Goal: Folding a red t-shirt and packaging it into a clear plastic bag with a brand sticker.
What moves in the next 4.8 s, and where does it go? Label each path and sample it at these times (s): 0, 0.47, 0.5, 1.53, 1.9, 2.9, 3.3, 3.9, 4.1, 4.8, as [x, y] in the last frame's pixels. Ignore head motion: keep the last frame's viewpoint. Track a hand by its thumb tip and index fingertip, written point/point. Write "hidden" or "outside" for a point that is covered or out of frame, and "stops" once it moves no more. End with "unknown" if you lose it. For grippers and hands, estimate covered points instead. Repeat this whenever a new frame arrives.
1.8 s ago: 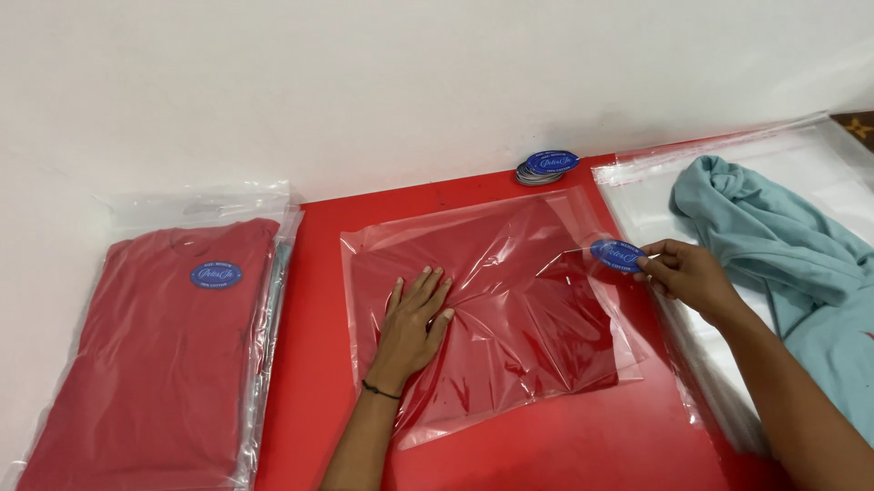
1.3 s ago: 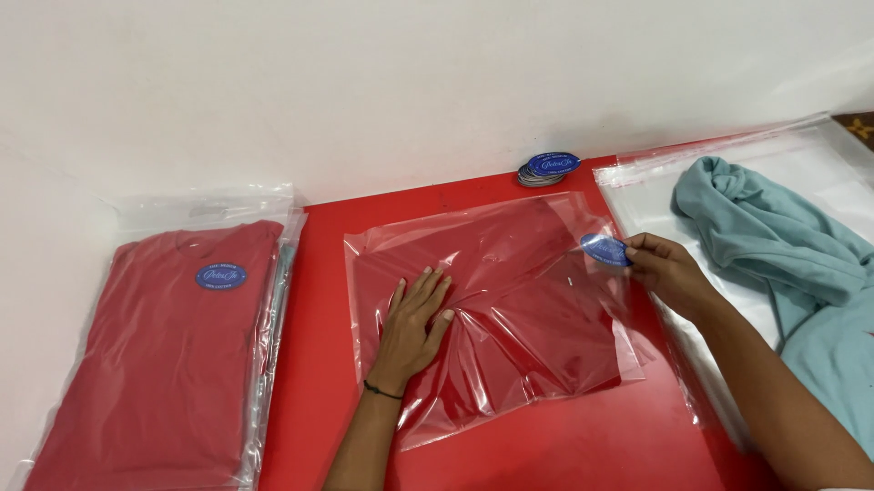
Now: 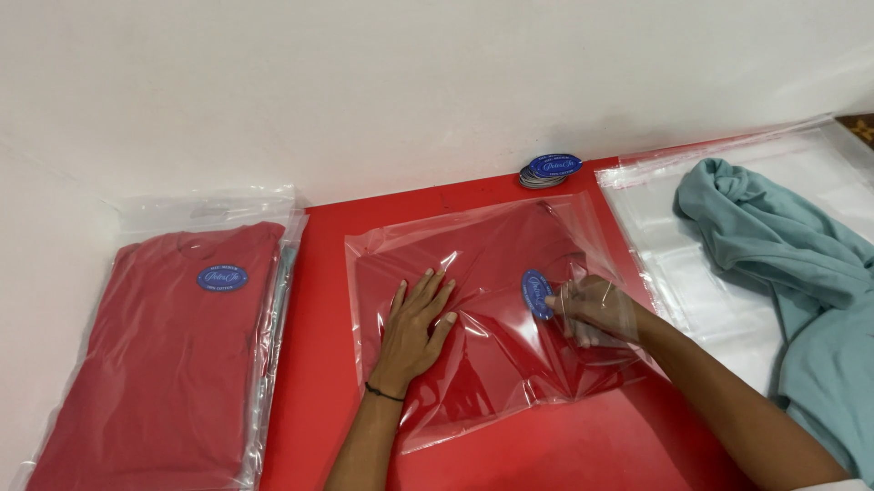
red t-shirt in clear plastic bag: [492, 316] [492, 317] [492, 317] [490, 335] [506, 352] [520, 355] [523, 358] [525, 350] stops
blue oval brand sticker: [537, 295] [536, 298] [536, 298] [526, 286] [530, 276] [511, 281] stops
left hand: [453, 315]/[455, 283] [455, 314]/[453, 283] [455, 314]/[453, 282] [443, 314]/[418, 296] [458, 325]/[442, 288] [474, 299]/[458, 268] [467, 291]/[447, 264] [452, 280]/[433, 254] [446, 271]/[427, 248] [403, 246]/[402, 244]
right hand: [554, 301]/[565, 313] [572, 297]/[570, 310] [579, 290]/[577, 303] [556, 383]/[552, 363] [556, 357]/[567, 308] [530, 320]/[539, 274] [547, 303]/[559, 259] [558, 267]/[572, 233] [567, 255]/[579, 227] [593, 221]/[602, 206]

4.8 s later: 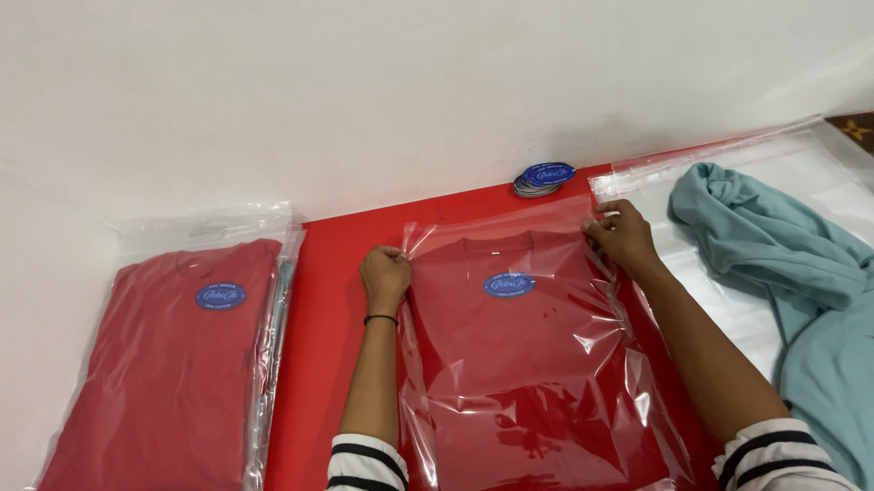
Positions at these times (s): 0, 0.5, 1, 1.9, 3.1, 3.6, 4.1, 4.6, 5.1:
left hand: [401, 258]/[400, 256] [401, 253]/[386, 244] [563, 253]/[575, 241] [589, 235]/[593, 216] [409, 258]/[398, 261] [401, 253]/[404, 257] [401, 248]/[401, 256] [397, 250]/[396, 238] [407, 251]/[400, 236]
right hand: [589, 228]/[597, 213] [591, 220]/[605, 209] [634, 333]/[644, 341] [645, 366]/[651, 353] [600, 245]/[599, 249] [576, 232]/[579, 233] [580, 212]/[584, 217] [592, 217]/[582, 208] [604, 224]/[596, 210]

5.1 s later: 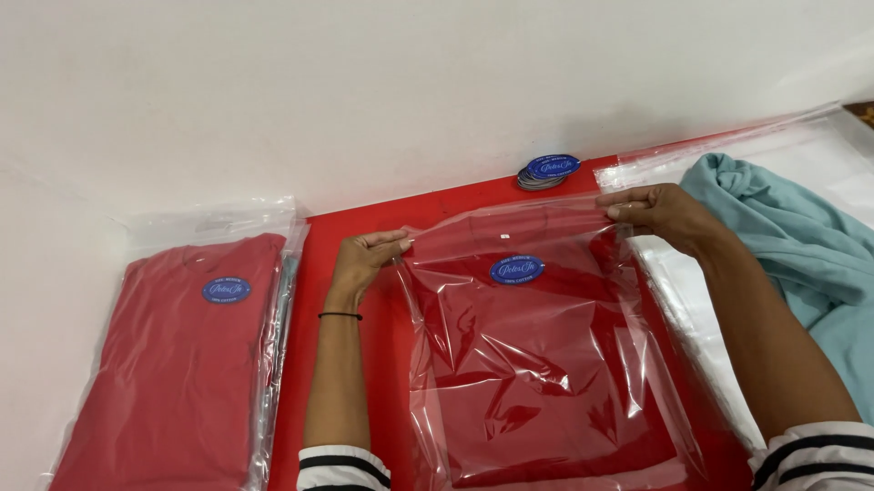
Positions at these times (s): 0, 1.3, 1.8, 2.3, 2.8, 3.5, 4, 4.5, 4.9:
left hand: [411, 244]/[404, 228] [406, 244]/[404, 235] [408, 232]/[412, 232] [415, 240]/[414, 237] [495, 237]/[477, 217] [497, 246]/[479, 222] [496, 245]/[480, 222] [496, 245]/[481, 222] [503, 231]/[484, 212]
right hand: [611, 215]/[603, 201] [611, 212]/[608, 209] [610, 203]/[610, 207] [587, 211]/[588, 209] [585, 210]/[576, 203] [554, 212]/[567, 215] [536, 233]/[544, 214] stops

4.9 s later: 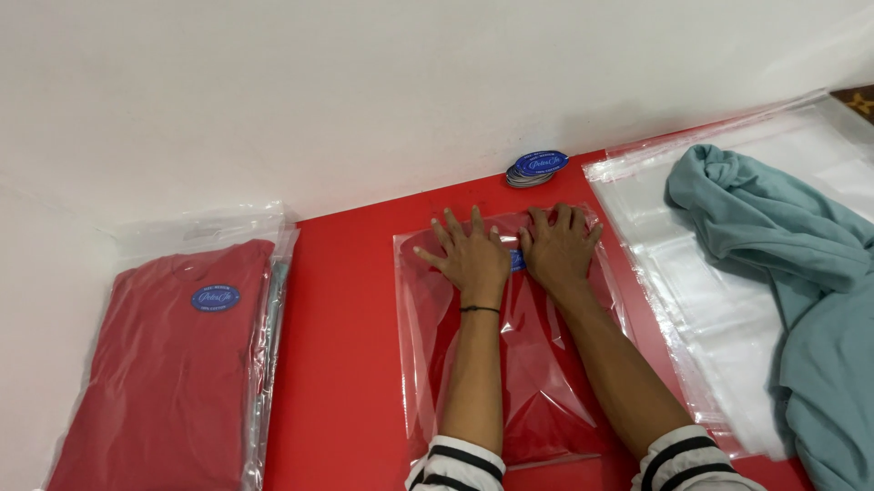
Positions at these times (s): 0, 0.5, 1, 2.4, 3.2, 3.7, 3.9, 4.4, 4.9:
left hand: [492, 231]/[472, 212] [493, 241]/[473, 222] [493, 241]/[474, 222] [479, 244]/[456, 223] [477, 254]/[439, 237] [459, 241]/[433, 235] [430, 244]/[422, 235] [410, 252]/[410, 242] [409, 247]/[400, 242]
right hand: [524, 228]/[534, 209] [524, 229]/[534, 210] [537, 210]/[553, 193] [523, 272]/[529, 234] [509, 270]/[517, 232] [510, 262]/[529, 220] [541, 234]/[557, 213] [575, 217]/[570, 208] [580, 211]/[587, 201]

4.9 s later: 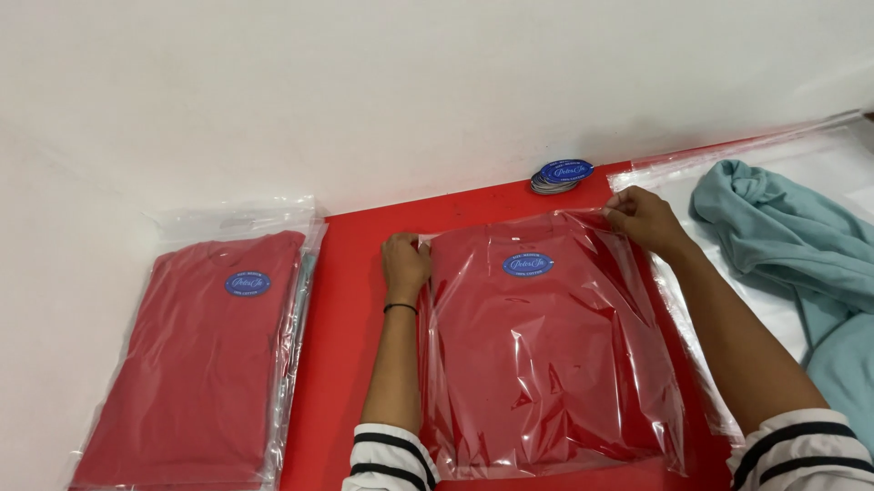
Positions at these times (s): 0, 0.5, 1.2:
left hand: [428, 245]/[420, 240] [424, 230]/[422, 229] [409, 235]/[411, 237]
right hand: [599, 217]/[606, 208] [616, 220]/[619, 214] [613, 212]/[616, 208]

